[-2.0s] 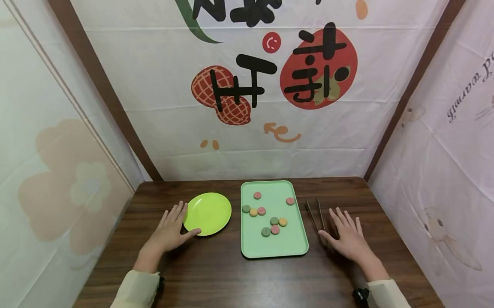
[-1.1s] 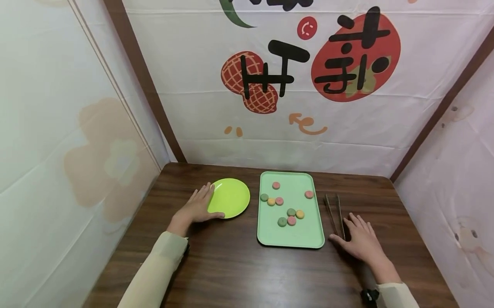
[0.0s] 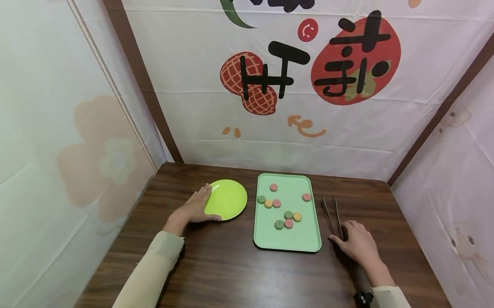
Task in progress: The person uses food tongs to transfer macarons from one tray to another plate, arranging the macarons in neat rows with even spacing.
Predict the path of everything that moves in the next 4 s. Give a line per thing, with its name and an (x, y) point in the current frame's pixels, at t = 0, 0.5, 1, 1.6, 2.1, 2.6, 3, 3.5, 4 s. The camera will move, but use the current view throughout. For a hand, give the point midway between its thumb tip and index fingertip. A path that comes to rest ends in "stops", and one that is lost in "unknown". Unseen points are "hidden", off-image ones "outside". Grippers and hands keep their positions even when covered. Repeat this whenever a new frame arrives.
metal food tongs: (333, 219) (334, 218) (335, 214) (337, 212) (338, 210) (337, 202) (324, 199) (312, 197) (301, 196)
right hand: (326, 230) (328, 235) (334, 231) (337, 222) (337, 220) (337, 211) (325, 207) (311, 206) (300, 202)

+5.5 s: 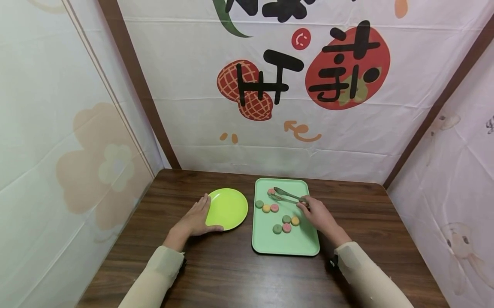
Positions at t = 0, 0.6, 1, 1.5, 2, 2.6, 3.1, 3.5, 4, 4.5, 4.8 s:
metal food tongs: (290, 197) (289, 197) (289, 197) (288, 196) (286, 196) (278, 197) (272, 198) (267, 200) (260, 200) (254, 202) (251, 201)
pink macaron: (271, 192) (272, 191) (271, 192) (270, 192) (268, 191) (259, 192) (252, 194) (246, 196) (240, 197) (234, 200) (231, 199)
right hand: (288, 202) (287, 201) (287, 201) (286, 201) (284, 201) (276, 202) (270, 203) (265, 203) (258, 205) (252, 205) (249, 205)

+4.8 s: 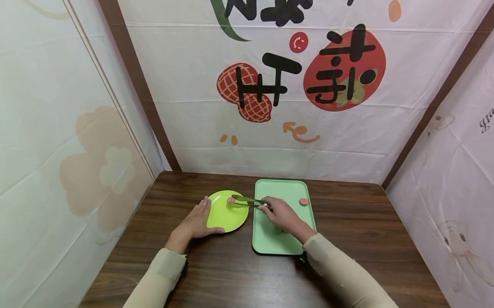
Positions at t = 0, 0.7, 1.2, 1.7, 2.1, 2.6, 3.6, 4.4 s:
metal food tongs: (251, 202) (244, 201) (240, 201) (238, 201) (238, 201) (237, 201) (246, 198) (265, 197)
pink macaron: (231, 200) (225, 199) (221, 199) stops
right hand: (249, 206) (243, 207) (239, 205) (236, 204) (235, 204) (234, 204) (243, 201) (263, 200)

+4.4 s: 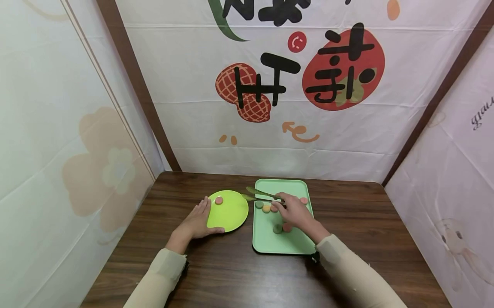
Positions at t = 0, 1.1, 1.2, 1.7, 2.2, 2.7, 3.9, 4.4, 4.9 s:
metal food tongs: (264, 197) (287, 202) (288, 203) (294, 208) (293, 210) (294, 212) (294, 211) (292, 209) (286, 208)
right hand: (262, 200) (286, 207) (287, 206) (292, 213) (292, 216) (292, 218) (293, 217) (290, 216) (285, 215)

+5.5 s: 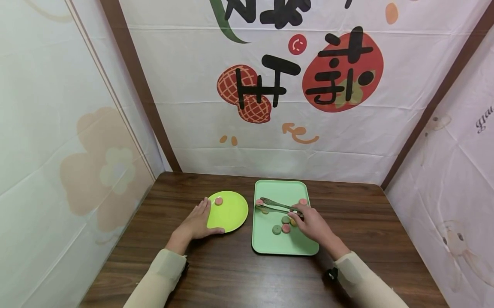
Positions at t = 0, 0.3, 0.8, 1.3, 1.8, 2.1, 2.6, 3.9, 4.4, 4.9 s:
metal food tongs: (279, 206) (276, 206) (269, 206) (263, 205) (256, 204) (254, 203) (251, 202) stops
pink macaron: (259, 203) (256, 203) (249, 202) (243, 202) (236, 202) (233, 201) (231, 200) stops
right hand: (278, 213) (275, 213) (268, 212) (261, 211) (254, 209) (251, 208) (248, 207) (244, 206) (244, 206) (249, 206)

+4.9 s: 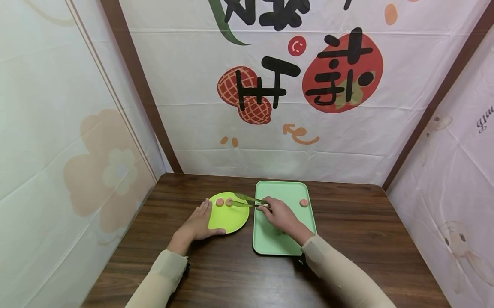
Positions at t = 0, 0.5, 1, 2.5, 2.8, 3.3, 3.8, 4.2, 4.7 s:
metal food tongs: (250, 202) (258, 202) (267, 202) (297, 204) (304, 205) (314, 206) stops
right hand: (249, 207) (256, 207) (265, 207) (296, 209) (302, 211) (313, 212) (316, 212) stops

